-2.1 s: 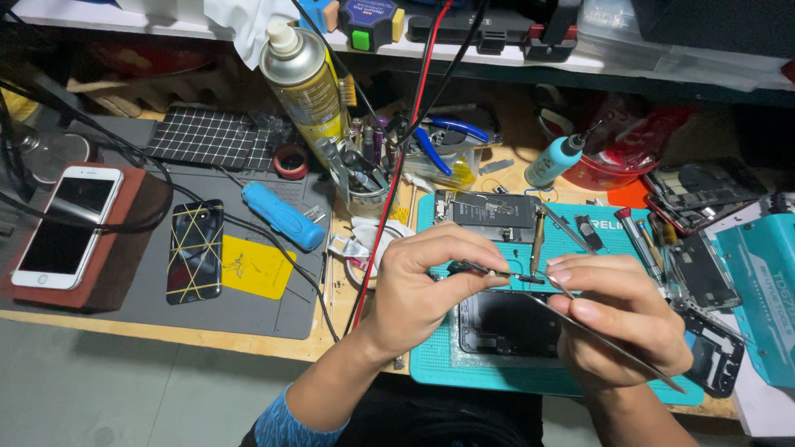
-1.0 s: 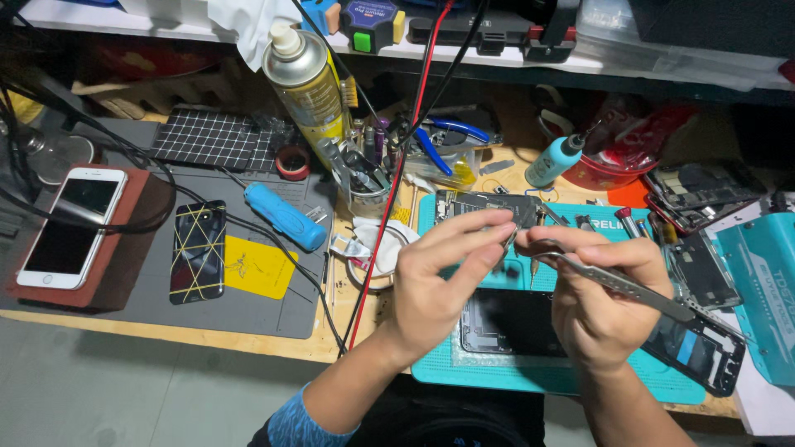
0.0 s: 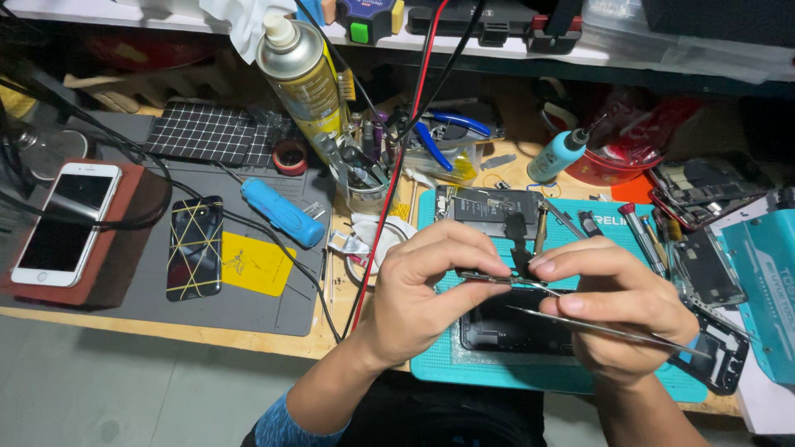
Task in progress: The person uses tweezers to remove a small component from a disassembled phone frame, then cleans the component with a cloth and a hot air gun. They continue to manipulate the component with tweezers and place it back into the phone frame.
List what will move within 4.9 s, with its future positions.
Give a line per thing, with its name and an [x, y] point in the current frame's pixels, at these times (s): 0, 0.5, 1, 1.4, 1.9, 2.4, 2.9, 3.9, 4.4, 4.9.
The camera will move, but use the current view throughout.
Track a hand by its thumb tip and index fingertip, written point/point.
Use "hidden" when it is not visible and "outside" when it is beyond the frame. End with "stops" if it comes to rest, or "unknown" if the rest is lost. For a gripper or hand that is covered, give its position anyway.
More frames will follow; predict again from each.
metal tweezers: [605, 332] [600, 327] [596, 327] [598, 328] [593, 335] [589, 349] [596, 347] [599, 350] [593, 346] [589, 350]
small black flex cable component: [512, 267] [508, 266] [510, 270] [506, 272] [507, 278] [505, 280] [502, 276] [510, 287] [502, 276] [502, 279]
left hand: [498, 292]/[500, 272] [497, 287]/[500, 269] [503, 288]/[503, 273] [499, 288]/[500, 272] [502, 289]/[505, 275] [503, 294]/[508, 279] [495, 290]/[500, 274] [508, 301]/[513, 287] [495, 287]/[500, 273] [500, 293]/[507, 277]
right hand: [543, 311]/[567, 296] [533, 306]/[554, 292] [526, 301]/[547, 291] [528, 300]/[550, 289] [522, 305]/[545, 297] [522, 310]/[551, 303] [526, 311]/[562, 301] [534, 309]/[562, 303] [519, 306]/[548, 299] [519, 306]/[547, 301]

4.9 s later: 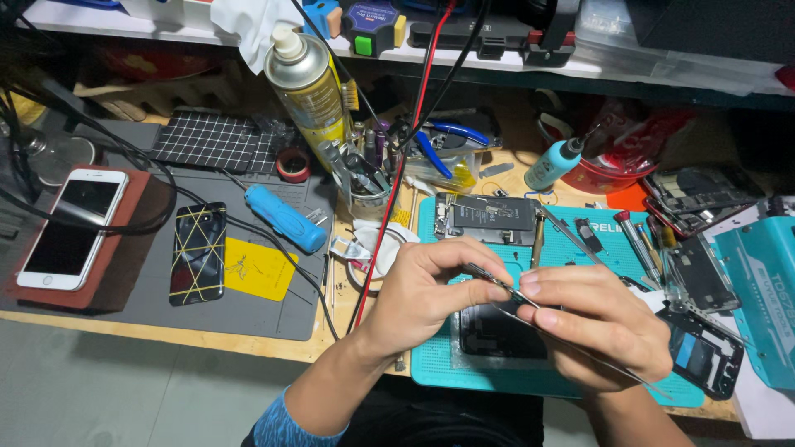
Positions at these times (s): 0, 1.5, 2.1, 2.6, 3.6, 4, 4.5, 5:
metal tweezers: [584, 351] [670, 240] [596, 155] [611, 190] [565, 250] [565, 252] stops
small black flex cable component: [499, 283] [476, 248] [515, 212] [464, 201] [434, 230] stops
light blue ESD-safe squeeze bottle: [553, 165] [553, 165] [556, 166] [553, 223] [554, 298] [553, 298] [560, 304] [552, 310]
left hand: [498, 296]/[504, 281] [490, 260]/[491, 248] [535, 222]/[530, 212] [479, 209]/[478, 196] [437, 240]/[434, 227] [437, 241]/[435, 228] stops
right hand: [516, 309]/[543, 303] [623, 220]/[638, 195] [546, 173]/[583, 150] [552, 223]/[551, 181] [541, 282]/[517, 264] [539, 283]/[515, 269] [540, 287]/[520, 274] [531, 297]/[514, 277]

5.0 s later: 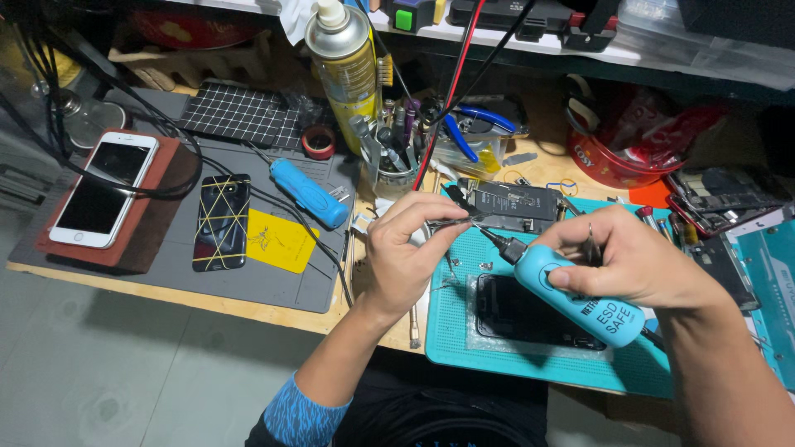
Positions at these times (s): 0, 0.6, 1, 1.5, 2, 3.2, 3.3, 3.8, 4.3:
metal tweezers: [593, 245] [594, 243] [595, 244] [630, 208] [594, 151] [637, 285] [638, 284] [630, 292] [639, 303]
small black flex cable component: [460, 216] [459, 216] [459, 215] [454, 215] [504, 214] [533, 239] [533, 240] [534, 247] [532, 253]
light blue ESD-safe squeeze bottle: [575, 294] [575, 293] [574, 293] [585, 248] [569, 157] [581, 156] stops
right hand: [551, 284]/[534, 265] [550, 282]/[530, 261] [548, 283]/[531, 262] [585, 233]/[576, 207] [564, 156]/[597, 136] [581, 271]/[594, 260] [580, 271]/[594, 261] [575, 279]/[586, 267] [571, 287]/[585, 272]

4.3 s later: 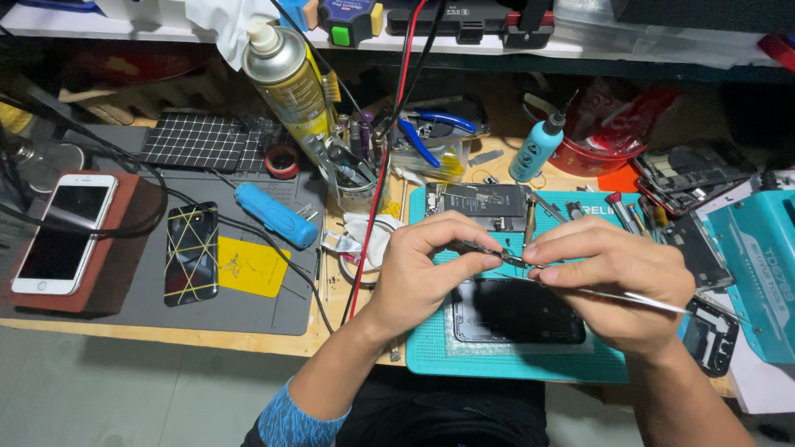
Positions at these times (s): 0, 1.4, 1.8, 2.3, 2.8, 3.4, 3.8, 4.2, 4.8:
metal tweezers: [602, 294] [587, 303] [593, 306] [591, 309] [591, 308] [601, 307] [605, 312] [608, 317] [604, 322]
left hand: [490, 264]/[494, 251] [489, 273]/[493, 260] [492, 274]/[496, 261] [487, 272]/[491, 258] [491, 273]/[495, 259] [507, 277]/[509, 263] stops
right hand: [537, 284]/[547, 268] [529, 287]/[538, 275] [538, 279]/[551, 273] [532, 285]/[545, 279] [530, 284]/[544, 276] [542, 278]/[564, 275] [545, 282]/[563, 280] [548, 284]/[566, 280] [540, 289]/[556, 284]

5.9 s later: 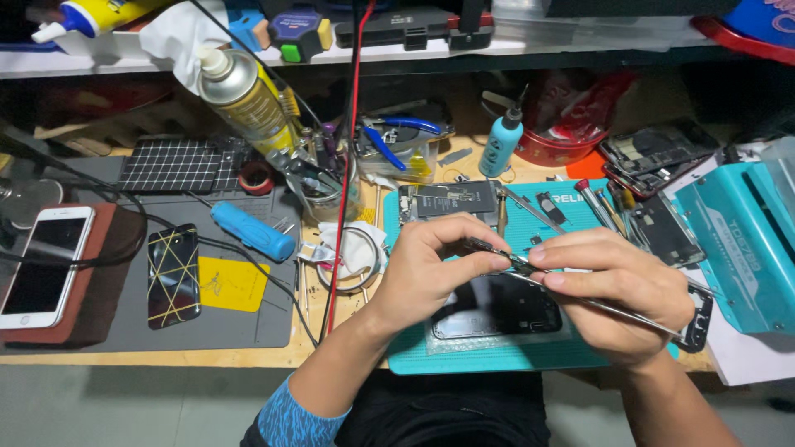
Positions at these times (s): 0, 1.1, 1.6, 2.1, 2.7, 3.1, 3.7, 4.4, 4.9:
metal tweezers: [593, 302] [593, 277] [669, 229] [598, 230] [549, 266] [636, 222] [567, 254] [571, 262] [564, 269]
small black flex cable component: [502, 255] [566, 221] [539, 236] [503, 239] [459, 223] [442, 226] [441, 238] [447, 242] [448, 248]
small white cleaning cloth: hidden [566, 286] [604, 234] [533, 218] [501, 245] [484, 236] [478, 248] [486, 262] [487, 269]
left hand: [498, 264]/[502, 252] [576, 229]/[574, 217] [547, 250]/[549, 231] [508, 251]/[495, 173] [466, 236]/[473, 210] [457, 237]/[465, 215] [459, 249]/[468, 229] [458, 254]/[468, 236] [464, 259]/[469, 248]
right hand: [534, 278]/[553, 273] [581, 291]/[582, 272] [611, 224]/[623, 220] [553, 206]/[558, 189] [509, 243]/[503, 223] [652, 197]/[552, 217] [521, 258]/[526, 245] [519, 263]/[522, 253] [515, 268]/[518, 260]

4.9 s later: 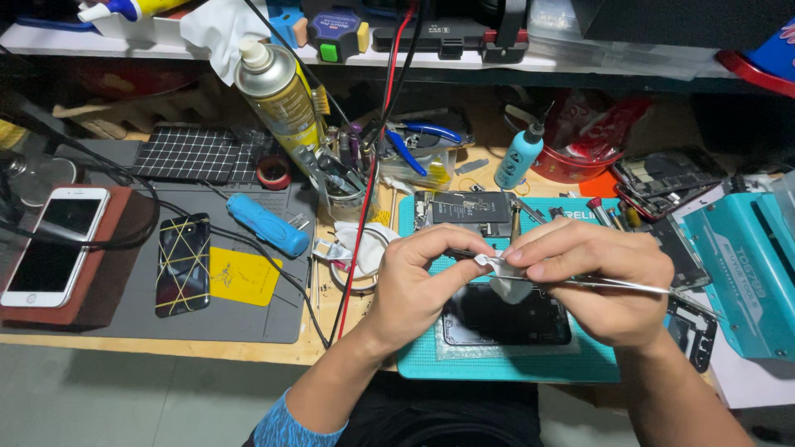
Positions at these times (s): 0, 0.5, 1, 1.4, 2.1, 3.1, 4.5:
metal tweezers: [584, 282] [582, 286] [582, 295] [584, 290] [580, 289] [582, 298] [581, 302]
small white cleaning cloth: [506, 278] [500, 281] [495, 272] [496, 274] [497, 283] [505, 296] [489, 289]
right hand: [534, 278]/[538, 271] [532, 283]/[538, 274] [530, 287]/[533, 277] [532, 280]/[535, 273] [530, 286]/[537, 279] [533, 285]/[542, 281] [531, 293]/[536, 288]

